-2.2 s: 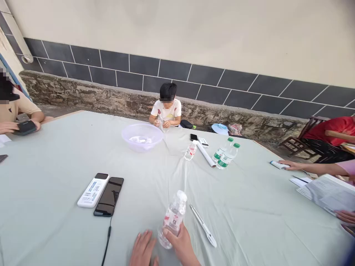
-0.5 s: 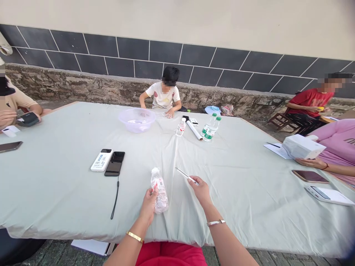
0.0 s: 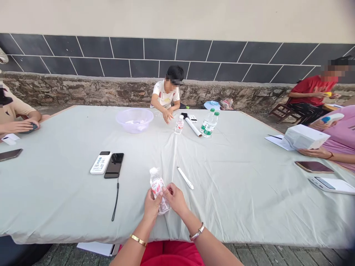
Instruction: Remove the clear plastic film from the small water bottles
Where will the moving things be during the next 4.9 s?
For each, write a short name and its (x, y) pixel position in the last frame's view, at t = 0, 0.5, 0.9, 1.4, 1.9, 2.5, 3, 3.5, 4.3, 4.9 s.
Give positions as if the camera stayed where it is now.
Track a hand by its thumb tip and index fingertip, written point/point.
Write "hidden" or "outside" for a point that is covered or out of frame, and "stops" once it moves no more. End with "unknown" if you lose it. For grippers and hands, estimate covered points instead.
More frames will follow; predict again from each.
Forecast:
small water bottle with red and white label: (159, 191) (158, 192) (160, 194) (150, 187) (149, 188) (152, 190) (147, 189) (150, 185) (154, 180) (158, 190)
clear plastic film: (159, 192) (160, 193) (162, 195) (154, 189) (157, 195) (161, 198) (159, 195) (159, 197) (163, 193) (145, 195)
left hand: (162, 190)/(158, 188) (163, 191)/(156, 188) (158, 188)/(162, 187) (157, 190)/(146, 180) (153, 187)/(148, 185) (149, 188)/(151, 186) (143, 182)/(152, 187) unknown
right hand: (163, 189)/(167, 193) (166, 182)/(168, 188) (167, 183)/(170, 189) (159, 189)/(163, 197) (170, 183)/(170, 185) (172, 178)/(174, 185) (174, 179)/(174, 182) (164, 185)/(159, 182) (150, 187)/(158, 173) (158, 197)/(158, 182)

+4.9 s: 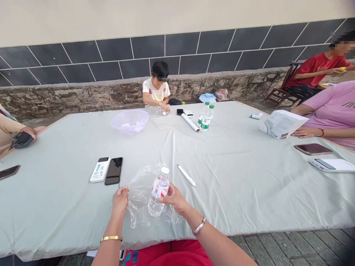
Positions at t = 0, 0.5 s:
small water bottle with red and white label: (159, 192) (170, 152)
right hand: (159, 200)/(159, 184) (166, 156)/(174, 147)

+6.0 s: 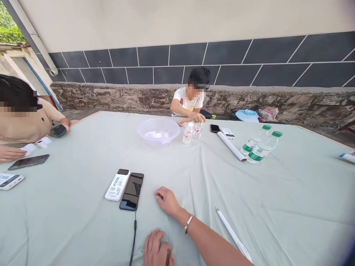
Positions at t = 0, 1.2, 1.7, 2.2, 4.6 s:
small water bottle with red and white label: (188, 133) (188, 133) (190, 137) (200, 231) outside
clear plastic film: (188, 133) (188, 133) (190, 137) (200, 231) outside
right hand: (157, 194)/(154, 194) (185, 148)/(192, 145) (185, 144)/(190, 145) (185, 227)/(184, 222) (200, 239)/(204, 249)

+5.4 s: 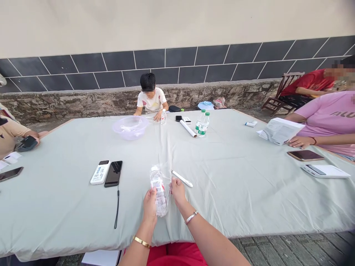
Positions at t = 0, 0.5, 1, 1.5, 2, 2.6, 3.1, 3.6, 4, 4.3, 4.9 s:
small water bottle with red and white label: (159, 191) (155, 191) (151, 188) (152, 191) (148, 193) (151, 192) (156, 189) (161, 187) (159, 184) (164, 182) (168, 171)
clear plastic film: (161, 191) (158, 190) (157, 192) (155, 193) (155, 194) (159, 196) (155, 195) (151, 193) (148, 194) (148, 196) (145, 195)
left hand: (155, 186)/(159, 189) (152, 188)/(155, 187) (145, 184)/(153, 185) (150, 185)/(152, 185) (143, 184)/(151, 187) (147, 182)/(153, 187) unknown
right hand: (173, 174)/(173, 183) (162, 188)/(167, 194) (171, 187)/(173, 192) (175, 186)/(175, 182) (173, 190)/(171, 192) (169, 182)/(168, 184) (180, 179)/(177, 171) (160, 183)/(163, 175) (156, 189)/(163, 174) (163, 185)/(164, 172) (165, 179)/(170, 164)

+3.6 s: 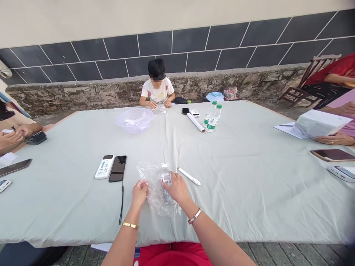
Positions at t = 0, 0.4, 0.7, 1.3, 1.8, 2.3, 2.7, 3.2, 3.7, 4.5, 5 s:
small water bottle with red and white label: (166, 185) (165, 182) (170, 181) (175, 169) (174, 159) (174, 159) (174, 159) (174, 159) (175, 160) (180, 122) (179, 122)
clear plastic film: (156, 190) (153, 191) (153, 193) (150, 192) (159, 198) (166, 205) (152, 189) (161, 187) (151, 180) (140, 137) (136, 119)
left hand: (148, 182)/(147, 181) (133, 180)/(126, 172) (138, 195)/(140, 185) (134, 199)/(136, 189) (132, 204)/(146, 199) (148, 194)/(161, 192) (142, 188)/(138, 192) (158, 178)/(158, 190) (149, 171)/(146, 176) unknown
right hand: (165, 181)/(168, 172) (162, 186)/(168, 171) (168, 183)/(170, 170) (171, 178)/(176, 161) (170, 164)/(177, 151) (158, 213)/(152, 180) (174, 189)/(171, 193) (161, 185)/(162, 180) (175, 170)/(179, 159) (177, 129)/(184, 126) (167, 167)/(164, 159)

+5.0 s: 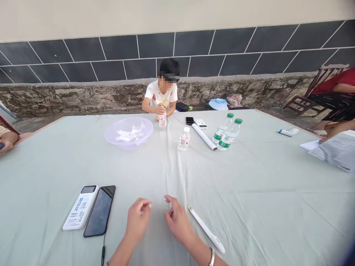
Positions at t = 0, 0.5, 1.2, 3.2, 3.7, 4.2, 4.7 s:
small water bottle with red and white label: (163, 119) (163, 119) (163, 119) (163, 145) (159, 188) outside hidden
white utility knife: (207, 230) (207, 230) (207, 230) (207, 230) (207, 230) (207, 230) (200, 224)
left hand: (149, 202)/(151, 203) outside outside unknown
right hand: (169, 210)/(165, 195) (176, 248)/(165, 232) (175, 248)/(164, 237) (163, 149)/(167, 149) unknown

